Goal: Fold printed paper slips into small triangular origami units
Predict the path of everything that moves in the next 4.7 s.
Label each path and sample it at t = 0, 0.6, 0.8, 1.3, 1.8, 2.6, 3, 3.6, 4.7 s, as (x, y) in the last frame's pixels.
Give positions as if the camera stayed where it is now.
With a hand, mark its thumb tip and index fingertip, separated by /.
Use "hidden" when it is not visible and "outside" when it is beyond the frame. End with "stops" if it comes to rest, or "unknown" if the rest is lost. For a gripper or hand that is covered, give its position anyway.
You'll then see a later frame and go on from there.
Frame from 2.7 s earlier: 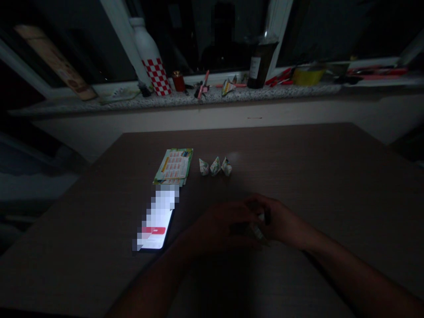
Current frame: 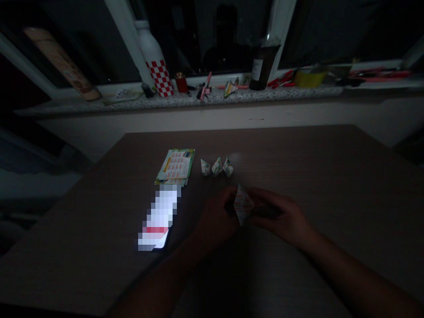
folded printed paper slip: (242, 204) (240, 204) (240, 205) (242, 204) (246, 203) (246, 209) (244, 215) (251, 213) (251, 210)
left hand: (250, 213)/(247, 193) (251, 223)/(245, 190) (250, 223)/(243, 189) (253, 228)/(250, 205) (251, 214)/(250, 209) (247, 206)/(247, 207) (246, 207)/(245, 211) (246, 210)/(242, 214) (245, 206)/(240, 210)
right hand: (250, 219)/(247, 191) (251, 216)/(247, 191) (252, 217)/(244, 204) (255, 217)/(248, 209) (254, 208)/(251, 197) (251, 211)/(249, 204) (249, 212)/(246, 209) (255, 206)/(254, 197) (251, 212)/(251, 205)

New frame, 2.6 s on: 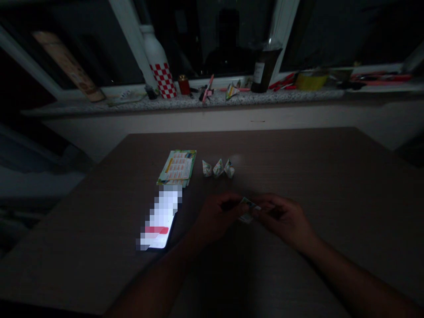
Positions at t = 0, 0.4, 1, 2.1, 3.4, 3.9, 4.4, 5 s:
folded printed paper slip: (248, 210) (246, 216) (253, 214) (253, 211) (255, 222) hidden hidden (256, 218)
left hand: (248, 207)/(249, 208) (248, 208)/(247, 212) (248, 211)/(243, 215) (246, 208)/(242, 211) (250, 228)/(253, 227) (253, 232)/(253, 226) (250, 232)/(250, 232) (250, 230)/(249, 222)
right hand: (253, 212)/(250, 205) (251, 214)/(248, 211) (256, 208)/(256, 198) (253, 213)/(252, 207) (260, 228)/(259, 228) (259, 230)/(258, 231) (260, 230)/(262, 232) (265, 223)/(266, 222)

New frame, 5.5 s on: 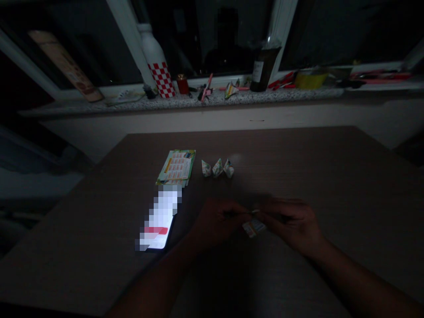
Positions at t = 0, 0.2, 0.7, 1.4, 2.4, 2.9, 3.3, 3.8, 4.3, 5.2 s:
folded printed paper slip: (254, 225) (255, 230) (257, 243) (253, 225) (253, 213) (256, 217) (256, 229) (253, 224) (249, 212) (251, 211)
left hand: (249, 217)/(249, 220) (251, 219)/(249, 223) (256, 229)/(250, 231) (252, 215)/(246, 219) (250, 216)/(251, 212) (250, 217)/(249, 219) (248, 218)/(247, 222) (246, 216)/(243, 223) (245, 207)/(244, 213) (245, 216)/(248, 210)
right hand: (258, 217)/(255, 215) (261, 221)/(257, 219) (260, 228)/(264, 237) (260, 217)/(264, 230) (258, 202)/(270, 226) (256, 216)/(253, 211) (254, 221)/(252, 222) (256, 219)/(253, 215) (255, 216)/(252, 210) (260, 216)/(257, 213)

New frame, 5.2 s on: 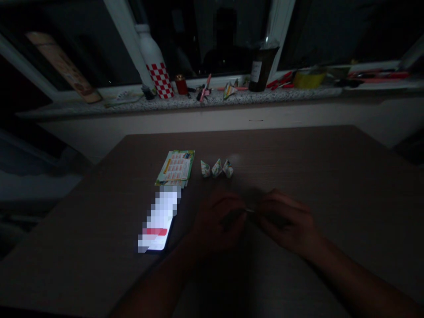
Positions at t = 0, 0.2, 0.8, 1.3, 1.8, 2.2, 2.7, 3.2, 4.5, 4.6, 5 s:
folded printed paper slip: (250, 211) (250, 212) (254, 215) (258, 218) (254, 207) (252, 209) (252, 214) stops
left hand: (244, 216)/(247, 211) (243, 217)/(246, 217) (255, 229)/(255, 233) (241, 219)/(243, 220) (242, 216)/(241, 206) (245, 211)/(245, 210) (247, 219)/(250, 211) (246, 221)/(249, 221) (247, 216)/(248, 213) (245, 217)/(247, 213) (245, 220)/(246, 219)
right hand: (259, 217)/(256, 214) (260, 220)/(255, 216) (260, 228)/(260, 233) (273, 218)/(273, 218) (265, 214)/(263, 212) (265, 216)/(262, 212) (260, 221)/(257, 221) (259, 229)/(259, 231) (265, 218)/(261, 216) (266, 218)/(262, 216) (267, 220)/(263, 220)

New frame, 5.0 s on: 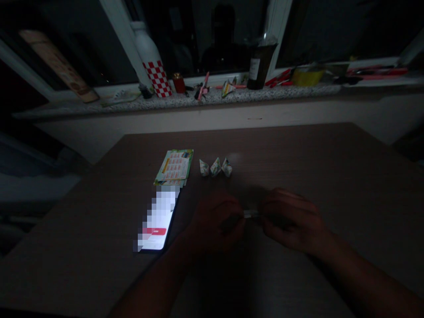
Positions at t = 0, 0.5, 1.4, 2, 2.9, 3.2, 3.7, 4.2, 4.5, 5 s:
folded printed paper slip: (250, 215) (251, 216) (253, 218) (255, 220) (249, 213) (250, 212) (253, 214) (255, 217) (257, 218) (249, 203)
left hand: (242, 219)/(244, 218) (253, 231)/(255, 233) (244, 220)/(247, 221) (251, 223)/(252, 226) (238, 204)/(235, 205) (239, 208)/(238, 206) (251, 223)/(253, 221) (251, 228)/(252, 230) (247, 222)/(251, 223) (239, 206)/(238, 205)
right hand: (265, 219)/(261, 219) (257, 229)/(257, 232) (262, 222)/(261, 216) (260, 224)/(259, 223) (266, 208)/(265, 207) (262, 209)/(264, 211) (261, 222)/(261, 226) (257, 226)/(258, 230) (267, 220)/(267, 222) (261, 207)/(259, 200)

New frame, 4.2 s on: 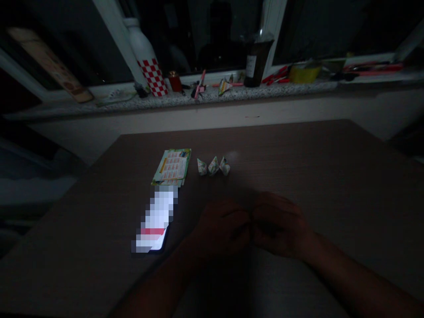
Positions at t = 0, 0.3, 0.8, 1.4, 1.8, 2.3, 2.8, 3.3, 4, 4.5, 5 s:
folded printed paper slip: (252, 215) (254, 217) (246, 201) (248, 217) (243, 212) (242, 209) (244, 199) (247, 202) stops
left hand: (248, 226)/(249, 228) (244, 221)/(248, 222) (236, 205)/(235, 204) (233, 223)/(244, 214) (240, 223)/(240, 218) (238, 217)/(241, 215) (239, 206)/(240, 201) (238, 209)/(237, 202) (237, 207)/(237, 209) (238, 205)/(236, 211) (239, 205)/(233, 207)
right hand: (254, 225)/(255, 228) (264, 218)/(263, 220) (258, 205)/(256, 198) (249, 209)/(238, 207) (252, 215)/(244, 207) (252, 213)/(247, 212) (256, 201)/(251, 197) (261, 207)/(258, 204) (259, 208)/(257, 207) (257, 203)/(257, 208) (256, 203)/(258, 208)

